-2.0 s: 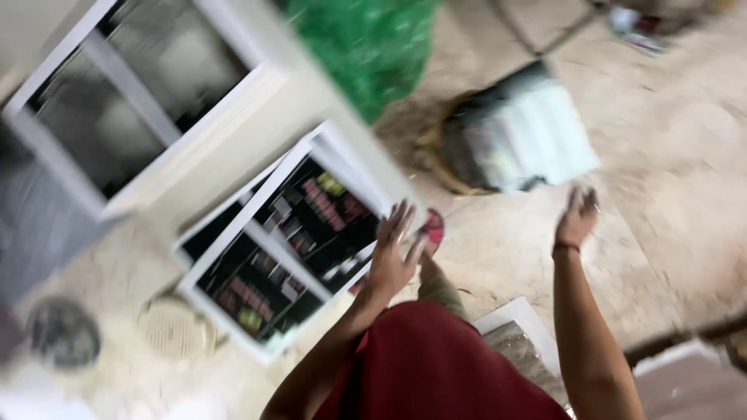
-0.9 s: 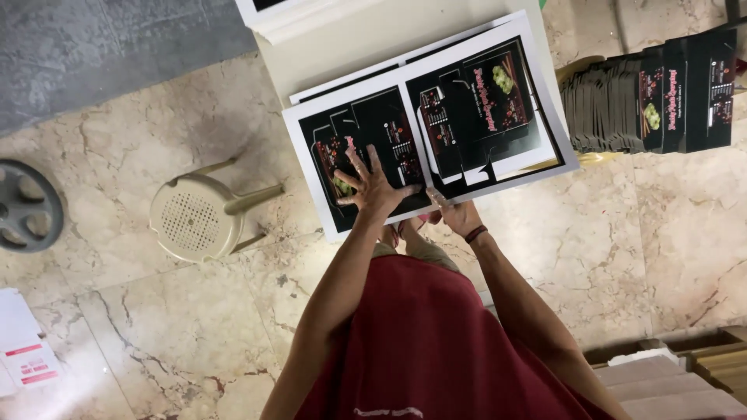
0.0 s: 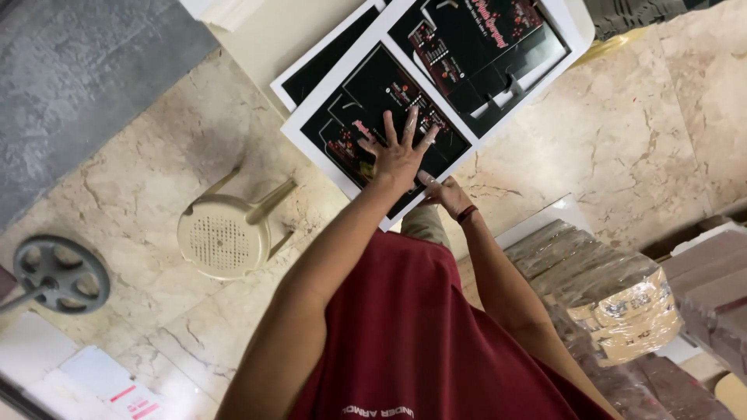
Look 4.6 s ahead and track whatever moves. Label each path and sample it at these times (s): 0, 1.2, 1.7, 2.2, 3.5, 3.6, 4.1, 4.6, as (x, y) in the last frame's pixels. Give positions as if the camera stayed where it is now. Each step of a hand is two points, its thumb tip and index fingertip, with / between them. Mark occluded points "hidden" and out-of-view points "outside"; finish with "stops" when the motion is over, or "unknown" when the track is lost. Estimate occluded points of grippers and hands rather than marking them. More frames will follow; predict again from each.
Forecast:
white-bordered die-cut printed sheet: (430, 93) (439, 90) (448, 85) (439, 86) (448, 63) (455, 72) outside outside
black printed box blank: (379, 134) (390, 139) (399, 135) (390, 137) (390, 126) stops
left hand: (406, 182)/(434, 127) (400, 157)/(408, 122) (384, 181)/(332, 181) (365, 181)/(338, 189) (366, 167)/(335, 170) (362, 156)/(333, 157) outside outside
right hand: (417, 175)/(420, 193) (417, 181)/(420, 203) (553, 50)/(580, 28) (548, 28)/(561, 16) outside outside outside outside

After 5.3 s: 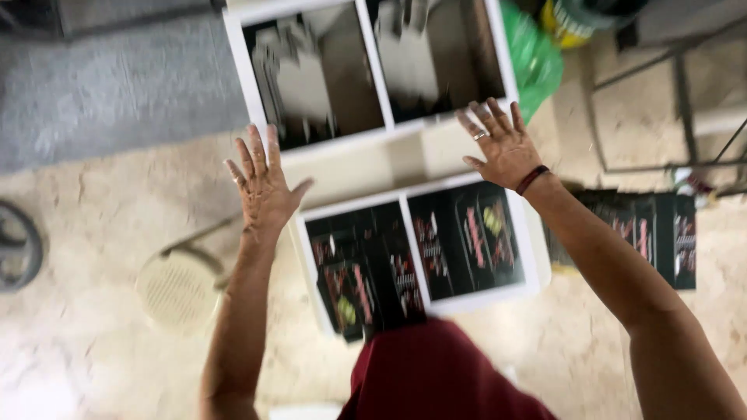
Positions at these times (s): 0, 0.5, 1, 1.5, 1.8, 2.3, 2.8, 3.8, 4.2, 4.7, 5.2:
black printed box blank: (368, 286) (371, 288) (409, 272) (451, 255) (604, 297) (664, 250) (617, 231) (657, 244) stops
left hand: (309, 188)/(274, 131) (367, 314)/(325, 301) (356, 298)/(352, 287) (414, 279)/(404, 251) (578, 310)/(562, 273) (631, 281)/(600, 247) (488, 338)/(462, 314) (327, 308)/(311, 300) (338, 314)/(324, 300) (345, 320)/(331, 303) (348, 322)/(332, 304)
right hand: (467, 162)/(460, 119) (409, 314)/(419, 283) (460, 289)/(460, 274) (511, 280)/(522, 257) (659, 304)/(665, 296) (745, 270)/outside (671, 261)/(673, 248) (529, 269)/(535, 267) (529, 268)/(536, 267) (527, 265)/(533, 266) (521, 262)/(530, 266)

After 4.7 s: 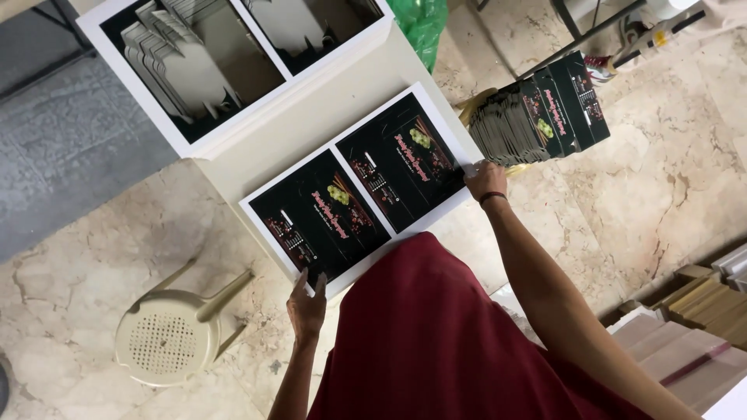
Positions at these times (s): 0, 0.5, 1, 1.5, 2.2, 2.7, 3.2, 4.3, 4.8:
white-bordered die-cut printed sheet: (363, 190) (363, 190) (363, 192) (363, 192) (363, 189) (377, 209) stops
left hand: (323, 275)/(305, 269) (326, 276)/(307, 269) (323, 271)/(303, 268) (322, 268)/(301, 267) (302, 280)/(288, 275) (304, 297)/(289, 288) (432, 213)/(387, 198) (442, 200)/(412, 157) (450, 191)/(437, 155)
right hand: (467, 169)/(473, 169) (462, 170)/(472, 171) (461, 172)/(466, 170) (459, 174)/(466, 165) (462, 177)/(462, 176) (469, 209)/(469, 215) (473, 200)/(476, 203) (453, 196)/(470, 189) (430, 160)/(448, 158)

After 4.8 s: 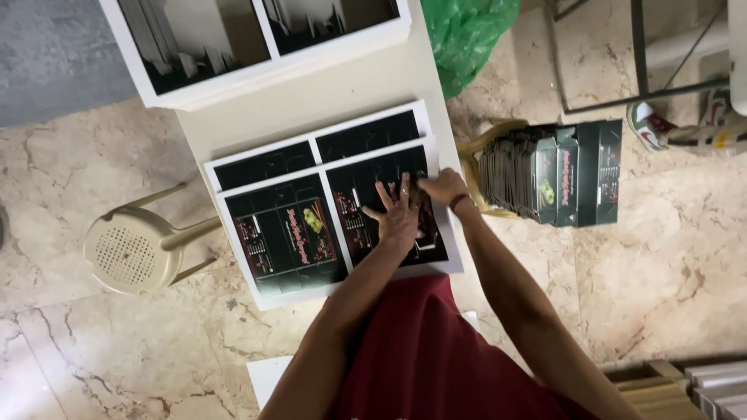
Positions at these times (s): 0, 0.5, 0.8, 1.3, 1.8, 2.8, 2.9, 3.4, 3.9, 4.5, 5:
white-bordered die-cut printed sheet: (336, 222) (342, 223) (338, 223) (342, 222) (339, 215) (342, 223) (346, 224) (345, 225) (351, 236) (340, 218) (345, 216)
left hand: (417, 225)/(417, 184) (426, 231)/(417, 196) (420, 232)/(424, 186) (365, 249)/(409, 216) (369, 252)/(413, 215) (412, 251)/(431, 205) (412, 250)/(431, 206) (410, 242)/(434, 206) (404, 239)/(430, 210) (303, 178)/(297, 158) (281, 210)/(285, 171)
right hand: (411, 185)/(435, 186) (398, 202)/(427, 206) (451, 185)/(468, 183) (363, 264)/(378, 263) (351, 265)/(353, 260) (401, 254)/(400, 257) (407, 251)/(401, 254) (412, 246)/(404, 249) (418, 256)/(407, 259) (348, 266)/(347, 267) (282, 286)/(288, 282)

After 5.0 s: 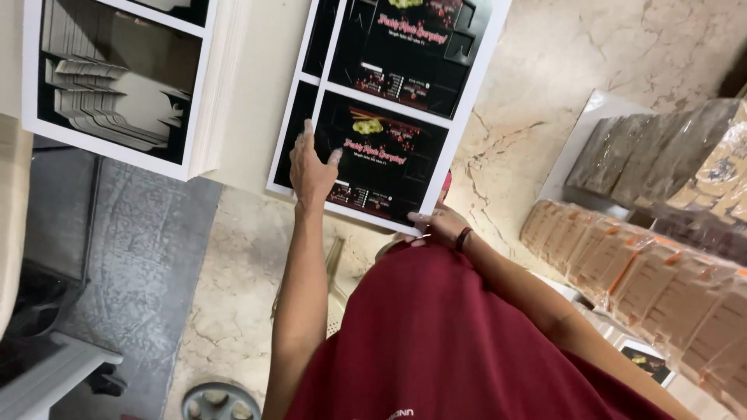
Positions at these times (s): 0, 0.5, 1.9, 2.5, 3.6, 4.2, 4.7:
white-bordered die-cut printed sheet: (388, 105) (394, 104) (402, 110) (395, 102) (390, 111) (405, 109) (451, 159)
left hand: (337, 153)/(305, 122) (412, 212)/(391, 149) (436, 157)/(396, 115) (432, 137)/(375, 109) (410, 166)/(378, 125) (353, 76)/(323, 62) (401, 136)/(389, 133)
right hand: (411, 217)/(413, 215) (421, 218)/(418, 223) (426, 168)/(430, 169) (427, 163)/(442, 167) (410, 147)/(426, 151) (449, 106)/(453, 107) (512, 148)/(512, 143)

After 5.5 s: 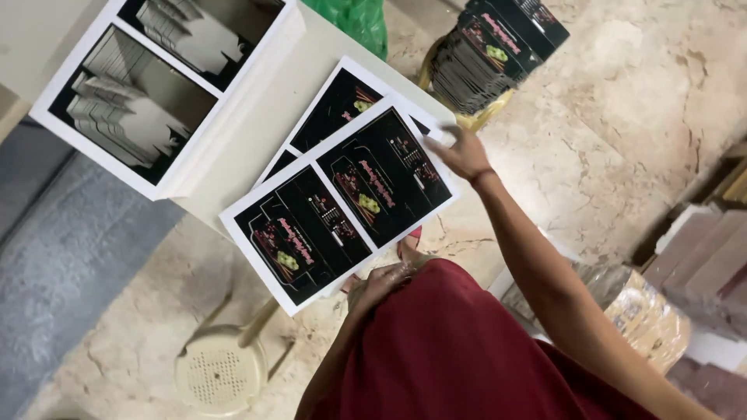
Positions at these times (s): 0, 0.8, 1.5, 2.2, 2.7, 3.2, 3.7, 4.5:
white-bordered die-cut printed sheet: (344, 205) (340, 194) (334, 198) (348, 198) (347, 198) (349, 192) (353, 202) (353, 185)
left hand: (396, 265)/(402, 264) (422, 164)/(375, 141) (392, 202)/(395, 150) (397, 198)/(406, 158) (386, 199)/(420, 173) (386, 191)/(421, 171) (391, 194)/(412, 165) (445, 184)/(432, 174)
right hand: (412, 146)/(431, 133) (436, 186)/(452, 183) (397, 200)/(394, 213) (405, 194)/(408, 216) (402, 198)/(405, 211) (396, 197)/(407, 203) (420, 187)/(427, 202) (429, 161)/(424, 168)

